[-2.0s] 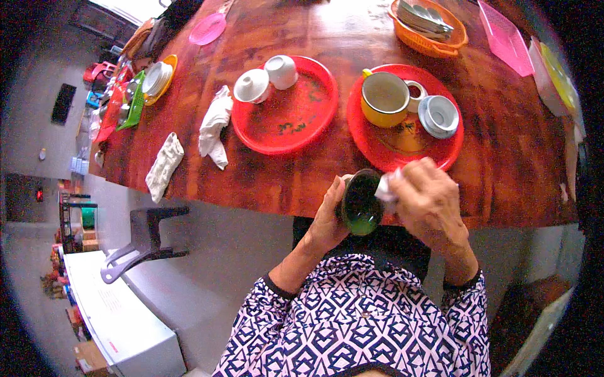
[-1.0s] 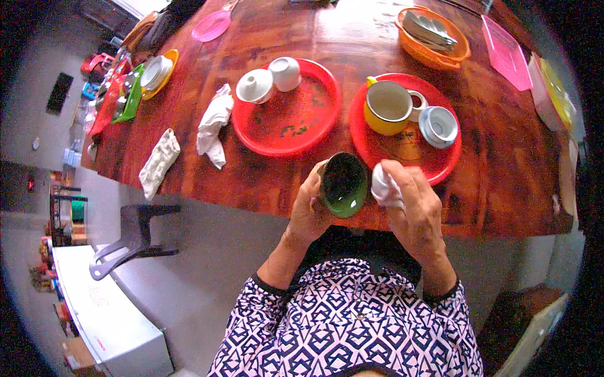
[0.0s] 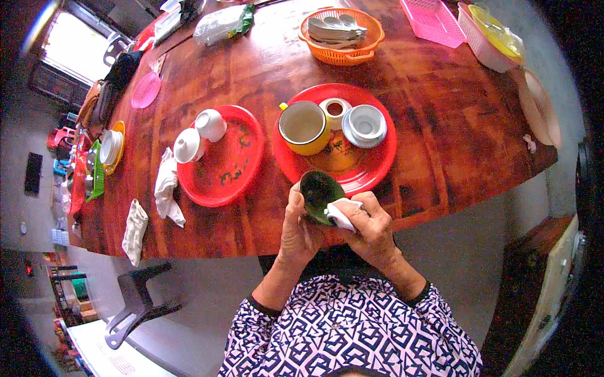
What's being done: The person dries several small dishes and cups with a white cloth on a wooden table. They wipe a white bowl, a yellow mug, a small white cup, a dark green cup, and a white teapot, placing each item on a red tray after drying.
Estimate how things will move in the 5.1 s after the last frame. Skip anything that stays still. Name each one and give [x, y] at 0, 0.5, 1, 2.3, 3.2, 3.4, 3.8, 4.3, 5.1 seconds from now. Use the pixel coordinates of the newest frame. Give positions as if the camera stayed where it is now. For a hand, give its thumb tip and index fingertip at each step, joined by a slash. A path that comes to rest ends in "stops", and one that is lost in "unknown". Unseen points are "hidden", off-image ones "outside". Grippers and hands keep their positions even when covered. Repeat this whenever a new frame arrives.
dark green cup: [321, 197] [345, 167] [345, 163] stops
white drying cloth: [343, 214] [353, 191] [354, 186] [364, 203] [367, 204] [364, 201] [271, 188] [291, 163] [294, 187]
white ceramic cup with red lettering: [210, 124] [210, 124] [210, 124] [210, 124] [215, 125] [213, 121] [271, 184] [291, 204] [305, 225]
left hand: [297, 192]/[316, 179] [321, 184]/[315, 168] [295, 186]/[292, 178] [213, 157]/[183, 145] [228, 133]/[202, 121] [229, 130]/[200, 118] [279, 197]/[258, 169] [298, 213]/[276, 176] [324, 239]/[287, 198]
right hand: [336, 227]/[339, 204] [358, 198]/[356, 183] [362, 187]/[360, 178] [358, 205]/[359, 190] [359, 206]/[363, 193] [356, 205]/[361, 190] [283, 215]/[272, 179] [299, 168]/[293, 157] [308, 183]/[291, 187]

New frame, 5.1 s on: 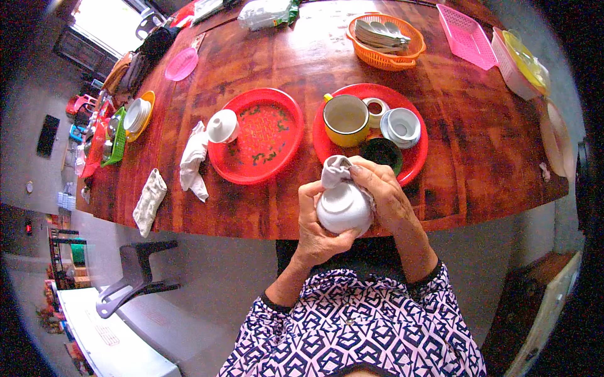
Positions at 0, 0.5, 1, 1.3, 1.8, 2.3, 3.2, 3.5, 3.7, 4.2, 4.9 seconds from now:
white drying cloth: [337, 172] [380, 157] [347, 175] [326, 199] [338, 183] [328, 202] [345, 176] [328, 159] [332, 164] [311, 172] [352, 185]
white ceramic cup with red lettering: [343, 209] [354, 189] [348, 200] [333, 190] [361, 214] [332, 188] [314, 177] [318, 189] [312, 185] [315, 186] [307, 176]
left hand: [357, 227]/[328, 182] [320, 197]/[317, 173] [360, 223]/[349, 184] [337, 207]/[328, 178] [368, 235]/[370, 213] [345, 213]/[338, 185] [317, 187]/[309, 168] [325, 195]/[319, 173] [319, 192]/[313, 174] [292, 185]/[320, 168] [272, 176]/[293, 158]
right hand: [352, 169]/[332, 172] [383, 183]/[374, 151] [359, 185]/[344, 173] [333, 229]/[327, 210] [347, 179]/[333, 191] [337, 221]/[334, 208] [345, 202]/[347, 173] [342, 181]/[340, 149] [337, 197]/[340, 164] [322, 189]/[320, 169] [361, 198]/[361, 188]

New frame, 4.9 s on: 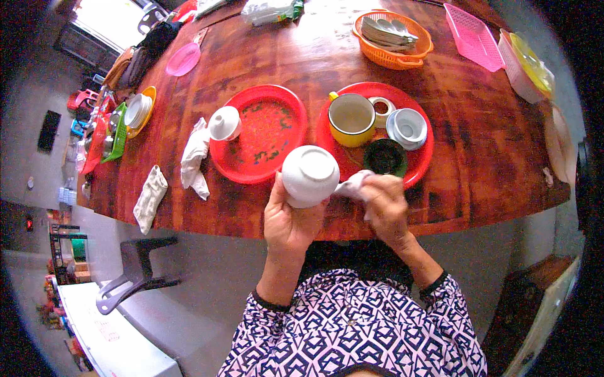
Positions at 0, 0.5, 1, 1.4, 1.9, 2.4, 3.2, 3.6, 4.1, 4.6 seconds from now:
white drying cloth: [355, 186] [339, 173] [347, 183] [333, 197] [345, 184] [346, 214] [318, 200] [371, 194] [366, 180] [351, 181]
white ceramic cup with red lettering: [310, 176] [319, 182] [351, 210] [338, 203] [354, 221] [330, 187] [335, 185] [320, 188] [345, 198] [342, 206]
left hand: [274, 176]/[295, 158] [299, 184]/[322, 166] [328, 207]/[343, 187] [336, 213]/[341, 189] [343, 239]/[351, 221] [306, 193]/[314, 175] [284, 197]/[323, 180] [303, 188]/[309, 171] [362, 218]/[331, 176] [367, 218]/[339, 181]
right hand: [364, 200]/[364, 189] [349, 180]/[351, 152] [357, 181]/[342, 178] [340, 208]/[340, 198] [351, 180]/[340, 185] [359, 176]/[330, 174] [337, 220]/[329, 193] [378, 203]/[369, 192] [367, 200]/[363, 170] [357, 200]/[349, 184]

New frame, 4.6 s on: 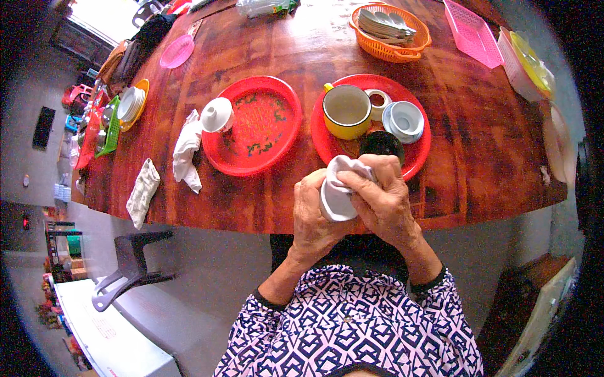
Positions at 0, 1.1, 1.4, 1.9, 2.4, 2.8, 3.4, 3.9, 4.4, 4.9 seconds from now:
white drying cloth: [347, 173] [340, 208] [332, 201] [337, 197] [341, 207] [341, 211] [332, 191] [332, 180] [349, 205] [361, 213]
white ceramic cup with red lettering: [338, 199] [334, 203] [336, 211] [335, 199] [338, 207] [326, 191] [322, 206] [324, 196] [322, 200] [320, 185]
left hand: [363, 212]/[334, 173] [352, 213]/[328, 179] [358, 227]/[338, 187] [357, 216]/[331, 177] [351, 217]/[338, 186] [338, 196]/[317, 176] [340, 205]/[321, 180] [346, 203]/[330, 176] [352, 226]/[323, 177] [340, 208]/[311, 155]
right hand: [353, 193]/[345, 176] [348, 229]/[338, 217] [335, 197]/[334, 183] [342, 220]/[338, 205] [345, 232]/[339, 227] [340, 212]/[337, 189] [347, 223]/[340, 207] [337, 211]/[331, 195] [358, 200]/[353, 174] [354, 213]/[346, 206]

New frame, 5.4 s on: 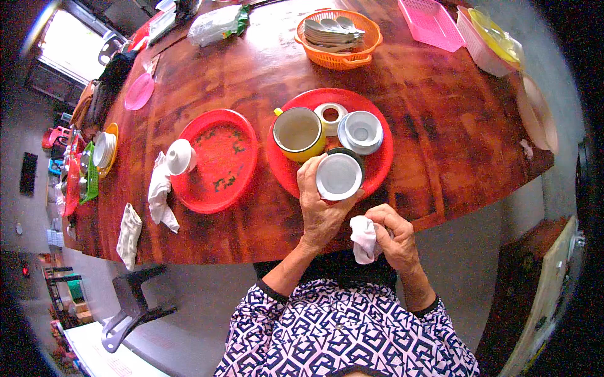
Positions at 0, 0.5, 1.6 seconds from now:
white drying cloth: [364, 238] [361, 229] [311, 250]
left hand: [361, 190]/[325, 157] [360, 185]/[326, 153] [247, 179]/[215, 171]
right hand: [373, 225]/[366, 222] [369, 218]/[366, 195] [314, 238]/[312, 230]

